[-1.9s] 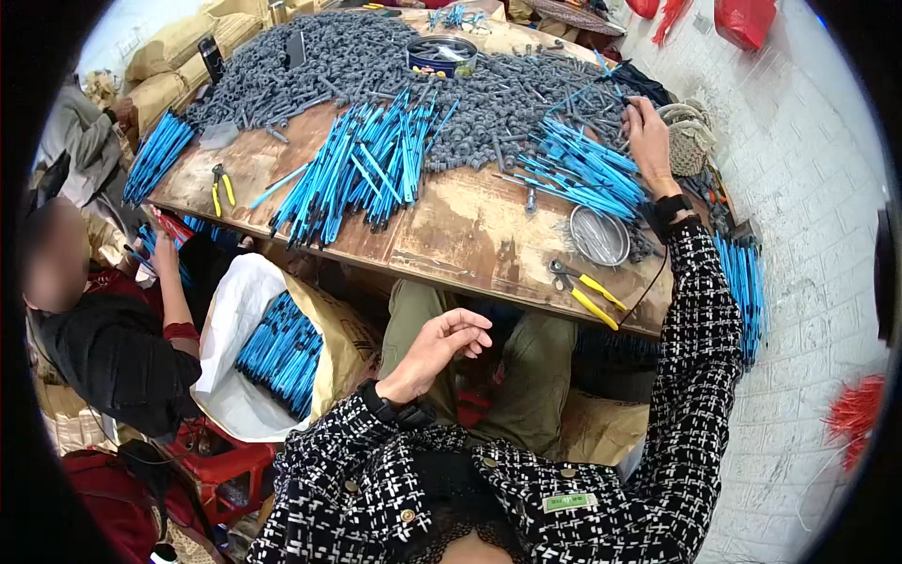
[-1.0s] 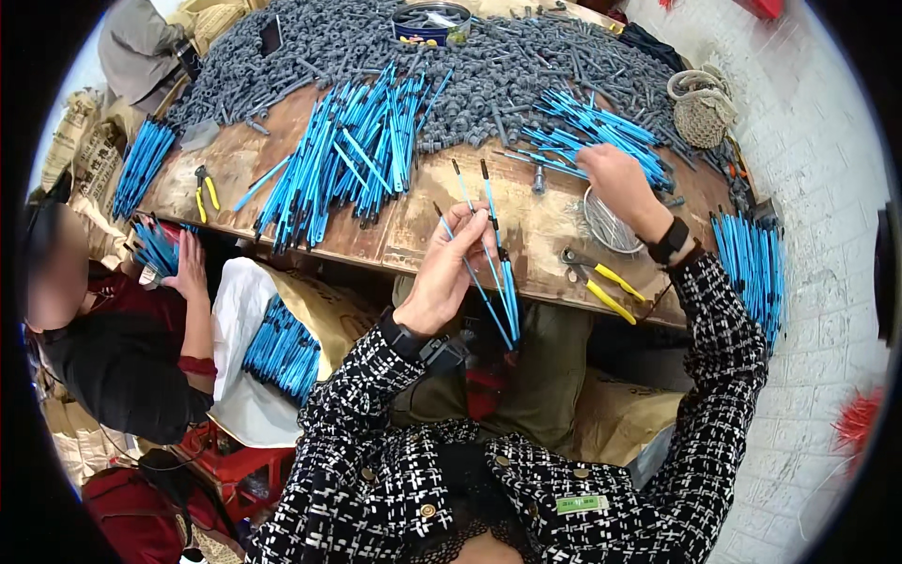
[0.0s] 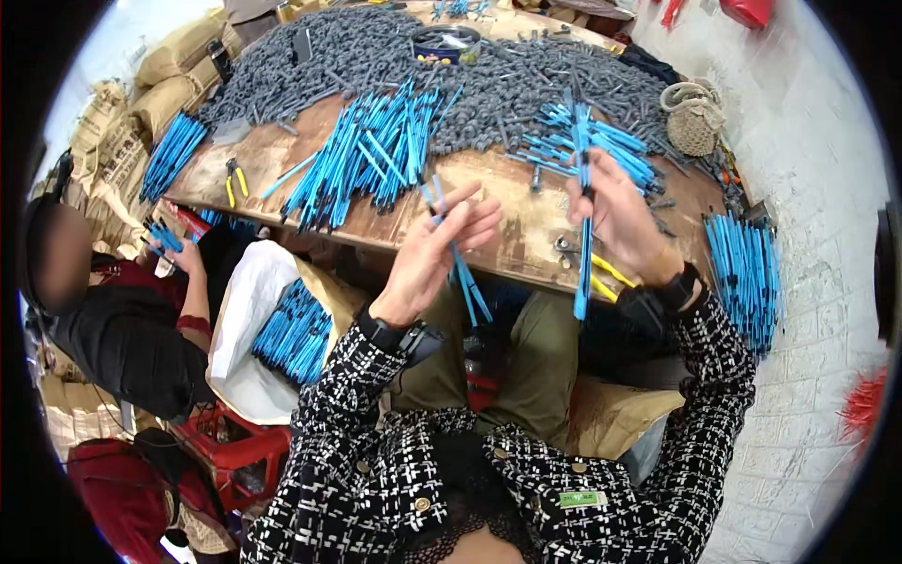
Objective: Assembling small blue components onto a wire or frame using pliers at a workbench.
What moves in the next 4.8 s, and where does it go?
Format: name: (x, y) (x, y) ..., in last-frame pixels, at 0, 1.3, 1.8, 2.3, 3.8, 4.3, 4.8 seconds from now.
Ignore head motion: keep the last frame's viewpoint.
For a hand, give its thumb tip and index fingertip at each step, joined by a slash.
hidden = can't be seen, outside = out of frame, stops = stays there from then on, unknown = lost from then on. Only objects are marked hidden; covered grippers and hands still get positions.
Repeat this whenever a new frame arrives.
bundle of blue ribs with black tips: (457, 257) (454, 264) (475, 266) (482, 263) (465, 272) (488, 264) (481, 253)
left hand: (467, 203)/(478, 192) (455, 228)/(462, 218) (502, 245)/(496, 238) (496, 239)/(502, 233) (492, 242)/(489, 232) (498, 262)/(498, 244) (494, 243)/(496, 237)
right hand: (587, 164)/(574, 164) (592, 112)/(595, 103) (523, 280)/(536, 271) (579, 168)/(584, 164) (518, 273)/(503, 272) (531, 277)/(528, 279) (573, 165)/(576, 161)

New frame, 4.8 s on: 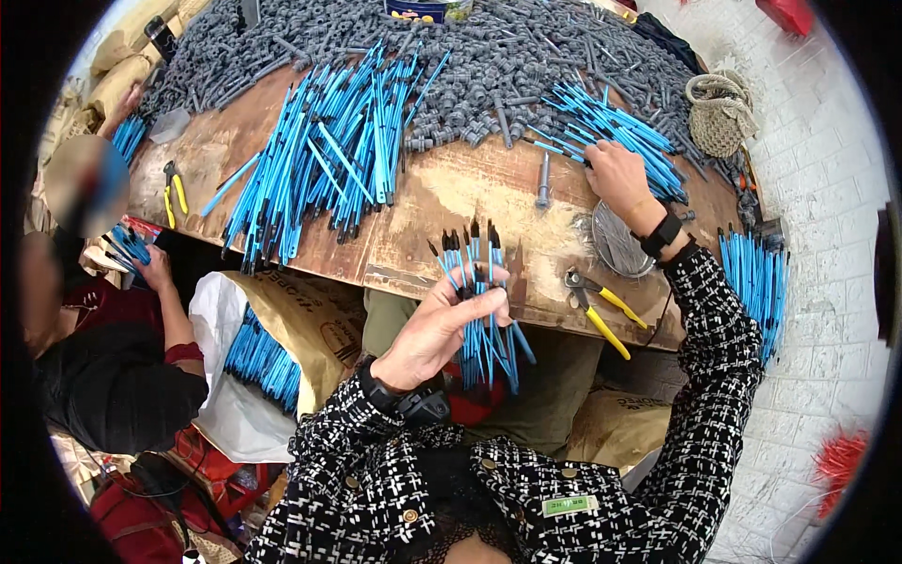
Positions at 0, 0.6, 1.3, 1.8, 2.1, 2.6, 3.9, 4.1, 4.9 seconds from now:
bundle of blue ribs with black tips: (479, 307) (430, 320) (470, 309) (463, 318) (465, 335) (447, 342) (478, 325) (474, 312) (494, 355)
left hand: (497, 296)/(499, 283) (446, 283)/(451, 260) (490, 284)/(492, 258) (485, 297)/(486, 273) (489, 312)/(489, 285) (469, 317)/(470, 290) (496, 306)/(503, 285) (490, 288)/(503, 264) (542, 363)/(547, 337)
right hand: (588, 164)/(592, 159) (706, 167)/(687, 134) (616, 153)/(613, 147) (653, 107)/(657, 100) (597, 116)/(599, 94) (580, 91)/(586, 75) (572, 125)/(576, 125) (580, 116)/(585, 114) (629, 321)/(630, 317)

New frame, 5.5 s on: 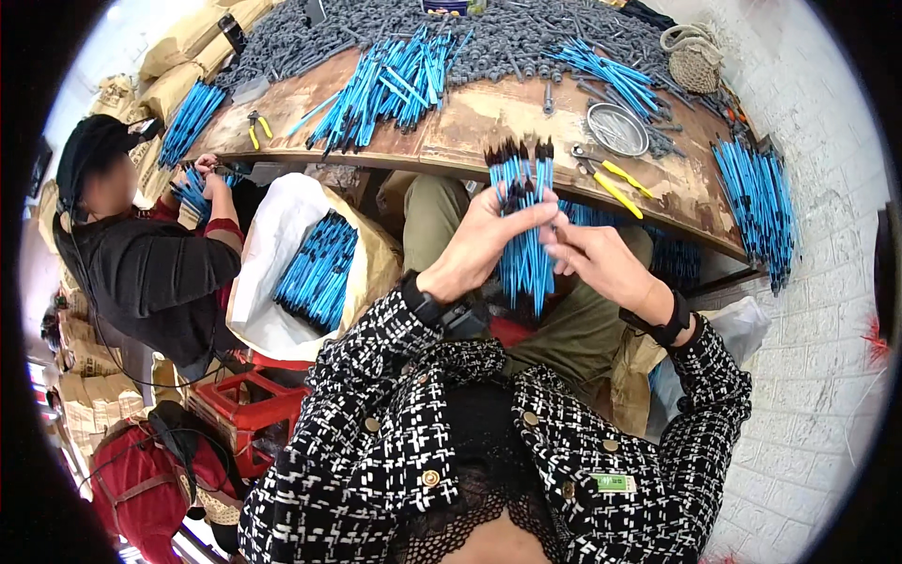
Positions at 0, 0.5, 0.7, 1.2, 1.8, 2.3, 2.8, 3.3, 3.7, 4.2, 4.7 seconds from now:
bundle of blue ribs with black tips: (524, 223) (524, 182) (518, 177) (528, 194) (513, 205) (510, 248) (510, 249) (511, 249) (516, 248) (524, 248) (524, 248)
thin metal wire: hidden hidden hidden hidden (577, 122) (530, 197) stops
left hand: (548, 207)/(547, 199) (545, 195)/(546, 172) (537, 187)/(539, 167) (541, 187)/(551, 169) (535, 192)/(546, 182) (528, 232)/(541, 229) (528, 234)/(542, 233) (532, 234)/(545, 234) (536, 234)/(550, 234) (543, 235)/(557, 236) (542, 237)/(558, 238)
right hand: (556, 246)/(563, 245) (619, 137)/(629, 129) (616, 134)/(623, 131) (622, 109)/(626, 108) (599, 134)/(594, 120) (563, 225)/(541, 190) (567, 223)/(542, 190) (577, 219)/(551, 190) stops

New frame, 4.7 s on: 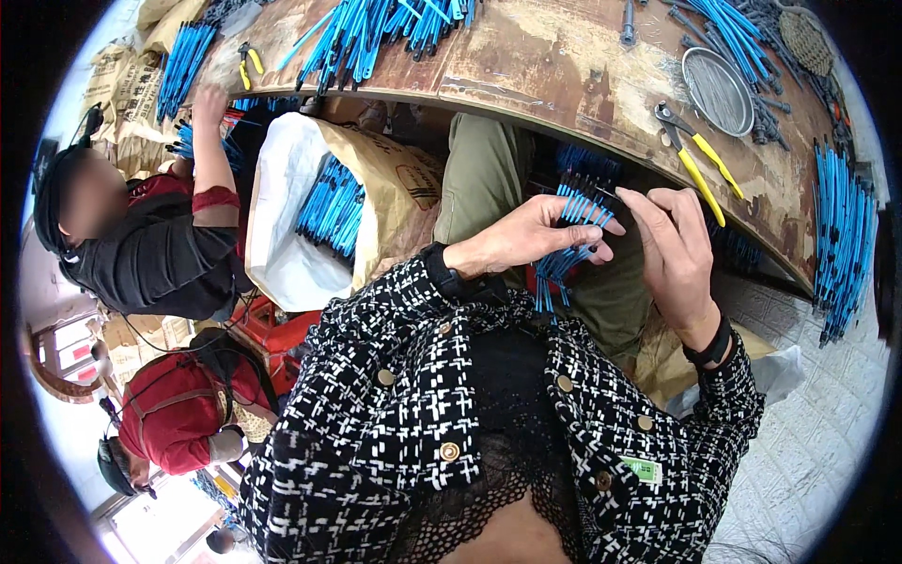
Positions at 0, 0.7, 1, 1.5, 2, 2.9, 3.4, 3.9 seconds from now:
bundle of blue ribs with black tips: (572, 237) (574, 236) (574, 238) (576, 240) (598, 160) (592, 156) (588, 144) (588, 145)
left hand: (599, 232)/(618, 230) (600, 231)/(619, 231) (600, 233)/(619, 234) (603, 239)/(622, 236) (628, 172)/(642, 169) (620, 161)/(634, 151) (616, 153)/(630, 144) (616, 155)/(630, 145)
right hand: (644, 224)/(630, 188) (643, 227)/(627, 186) (639, 223)/(623, 185) (641, 208)/(630, 168) (735, 102)/(741, 95) (721, 76)/(719, 58) (686, 142)/(662, 89) (686, 142)/(658, 88)

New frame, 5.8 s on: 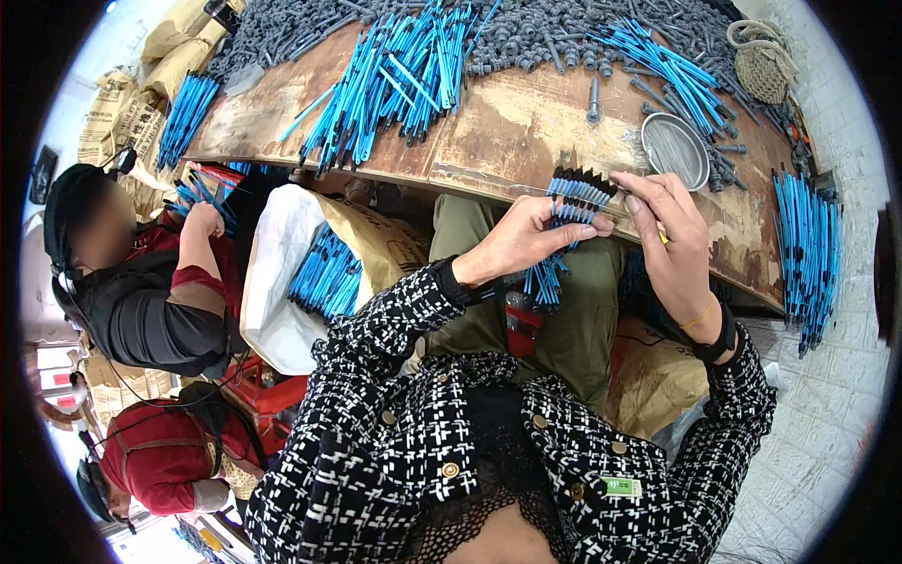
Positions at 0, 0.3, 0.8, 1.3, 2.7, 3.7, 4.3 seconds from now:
bundle of blue ribs with black tips: (567, 228) (569, 231) (573, 232) hidden (587, 227) (588, 254) (569, 189)
right hand: (637, 202)/(622, 176) (640, 197)/(626, 174) (648, 205)/(618, 171) (651, 192)/(624, 163) (669, 207)/(669, 181) (694, 165)/(657, 155) (604, 232)/(523, 242)

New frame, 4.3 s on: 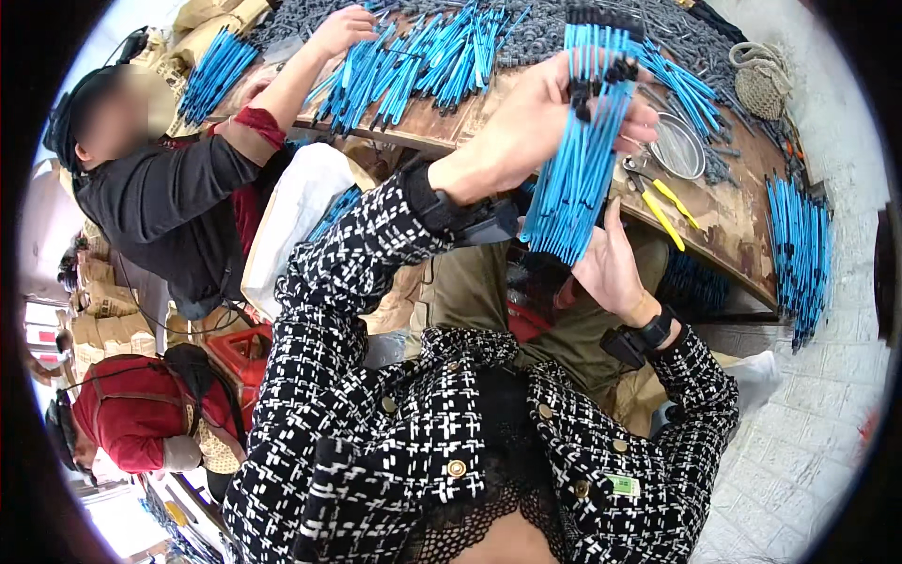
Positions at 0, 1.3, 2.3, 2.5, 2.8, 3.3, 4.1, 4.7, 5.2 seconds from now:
bundle of blue ribs with black tips: (585, 141) (561, 160) (549, 197) (548, 199) (552, 200) (537, 205) (546, 208) stops
thin metal wire: hidden hidden (544, 217) (558, 223) (572, 221) (545, 223) (584, 218) (577, 232) (585, 228)
thin metal wire: hidden hidden (552, 192) (553, 194) (558, 187) (545, 201) (576, 199) (576, 209) (580, 206)
left hand: (627, 102)/(644, 86) (526, 171)/(525, 140) (546, 199)/(580, 175) (544, 201)/(576, 173) (558, 201)/(585, 175) (534, 199)/(571, 170) (542, 204)/(576, 172) (529, 208)/(581, 164) (531, 209)/(582, 161)
right hand: (612, 193)/(539, 200) (561, 132)/(551, 127) (543, 212)/(531, 193) (542, 212)/(534, 192) (547, 210)/(540, 191) (664, 148)/(652, 140) (616, 141)/(610, 132) (607, 152)/(593, 135) (606, 152)/(591, 135)

